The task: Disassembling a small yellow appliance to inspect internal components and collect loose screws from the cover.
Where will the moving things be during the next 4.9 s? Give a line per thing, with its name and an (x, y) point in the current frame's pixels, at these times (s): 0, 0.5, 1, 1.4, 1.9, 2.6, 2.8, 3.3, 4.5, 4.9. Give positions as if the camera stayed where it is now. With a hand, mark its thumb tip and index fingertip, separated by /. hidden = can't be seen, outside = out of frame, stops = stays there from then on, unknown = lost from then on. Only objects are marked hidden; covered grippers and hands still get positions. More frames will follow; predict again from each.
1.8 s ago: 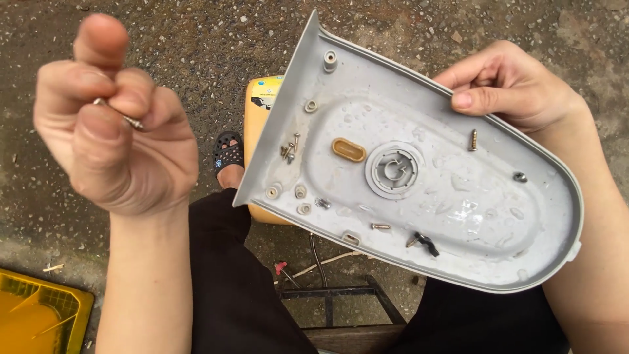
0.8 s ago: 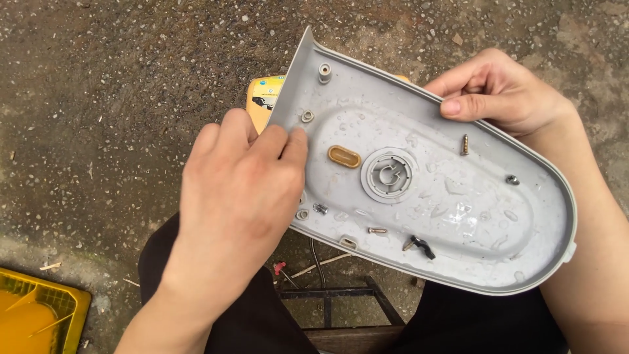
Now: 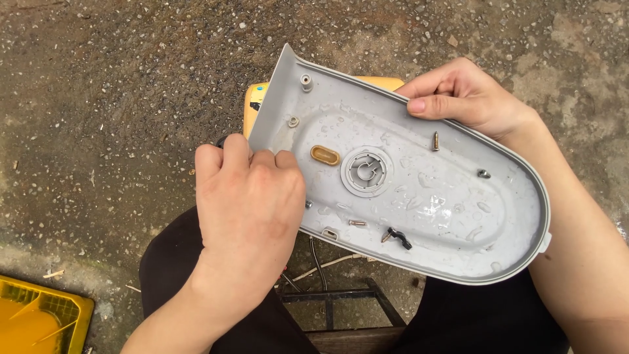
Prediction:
grey plastic cover: (390, 177) (331, 151) (311, 121) (311, 111) (310, 110) (431, 51) (444, 49) (459, 45) (298, 111) (297, 135)
silver screw: hidden hidden (351, 162) (343, 164) (342, 175) (251, 92) hidden hidden hidden hidden
left hand: (264, 175)/(271, 195) (368, 173)/(377, 166) (349, 170)/(343, 148) (324, 149)/(335, 135) (332, 171)/(338, 161) (243, 72)/(233, 53) (289, 94)/(279, 76) (335, 132)/(346, 119) (350, 165)/(358, 159) (356, 213)/(345, 222)
right hand: (410, 111)/(385, 105) (378, 98)/(361, 93) (385, 86)/(368, 71) (388, 86)/(373, 70) (387, 88)/(371, 71) outside/(517, 18) outside/(538, 23) outside/(558, 21) (360, 104)/(345, 97) (363, 125)/(346, 110)

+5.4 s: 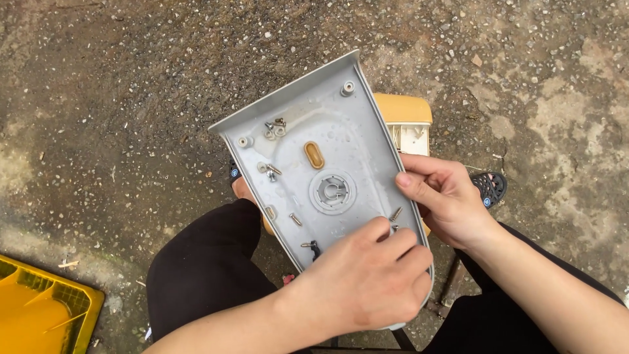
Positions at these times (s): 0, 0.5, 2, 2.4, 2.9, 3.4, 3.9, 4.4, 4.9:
grey plastic cover: (332, 192) (345, 213) (359, 181) (460, 108) (484, 94) (476, 99) (469, 100) stops
left hand: (421, 267)/(404, 284) (254, 149)/(261, 148) (293, 131)/(311, 129) (351, 132)/(351, 117) (344, 165)/(365, 157) (350, 164)/(362, 153) (344, 166)/(362, 154) (351, 163)/(358, 152) (352, 164)/(358, 153)
right hand: (398, 180)/(379, 164) (406, 185)/(385, 170) (420, 157)/(400, 141) (527, 88)/(520, 91) (554, 71)/(545, 77) (550, 71)/(537, 72) (543, 72)/(528, 71) (540, 72)/(525, 65) (540, 72)/(525, 64)

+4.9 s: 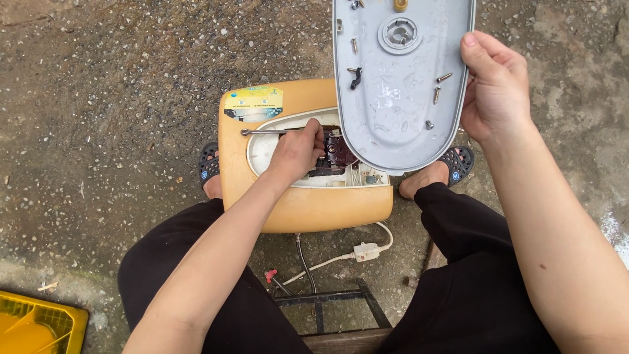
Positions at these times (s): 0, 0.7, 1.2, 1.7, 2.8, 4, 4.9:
grey plastic cover: (402, 75) (396, 70) (392, 61) (297, 92) (288, 139) (277, 135) (221, 99)
left hand: (314, 152)/(317, 140) (315, 152)/(317, 142) (282, 127)/(273, 114) (251, 116)/(264, 107) (242, 172)/(236, 158) (239, 185)/(240, 185) (197, 172)/(201, 172)
right hand: (463, 38)/(451, 32) (453, 40)/(442, 37) (445, 38)/(433, 37) (338, 87)/(337, 89) (500, 156)/(511, 145) (488, 173)/(498, 162) (295, 136)/(299, 116)

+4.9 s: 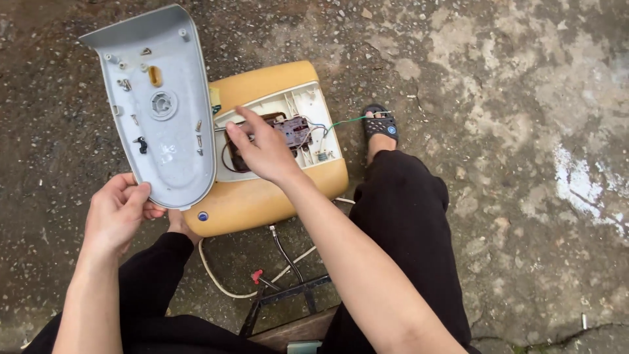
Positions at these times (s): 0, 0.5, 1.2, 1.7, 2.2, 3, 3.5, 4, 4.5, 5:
grey plastic cover: (160, 108) (234, 131) (294, 92) (322, 93) (315, 99) (304, 111) (308, 114) (292, 109) (291, 116) (314, 127)
yellow appliance body: (263, 152) (263, 152) (263, 152) (263, 152) (263, 152) (263, 152) (264, 151) (264, 150) (270, 159) (272, 166)
left hand: (147, 184)/(152, 184) (206, 191)/(204, 187) (90, 290)/(90, 272) (122, 321)/(120, 319) outside unknown
right hand: (230, 124)/(236, 107) (265, 148)/(270, 134) (325, 109)/(326, 101) (350, 116)/(355, 117) unknown

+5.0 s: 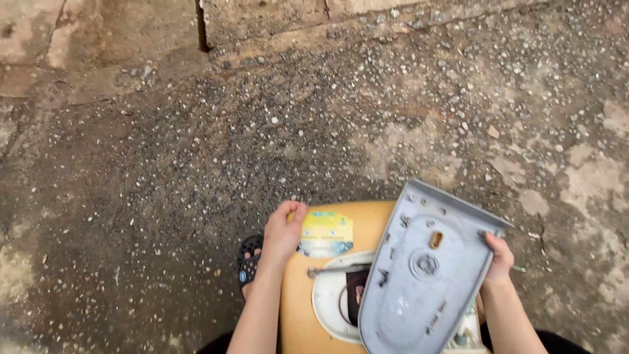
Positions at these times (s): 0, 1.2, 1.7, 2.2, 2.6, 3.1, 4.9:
grey plastic cover: (425, 267) (400, 278) stops
yellow appliance body: (359, 285) (271, 216) stops
left hand: (304, 204)/(308, 207) (336, 214)/(315, 203) outside outside outside outside unknown

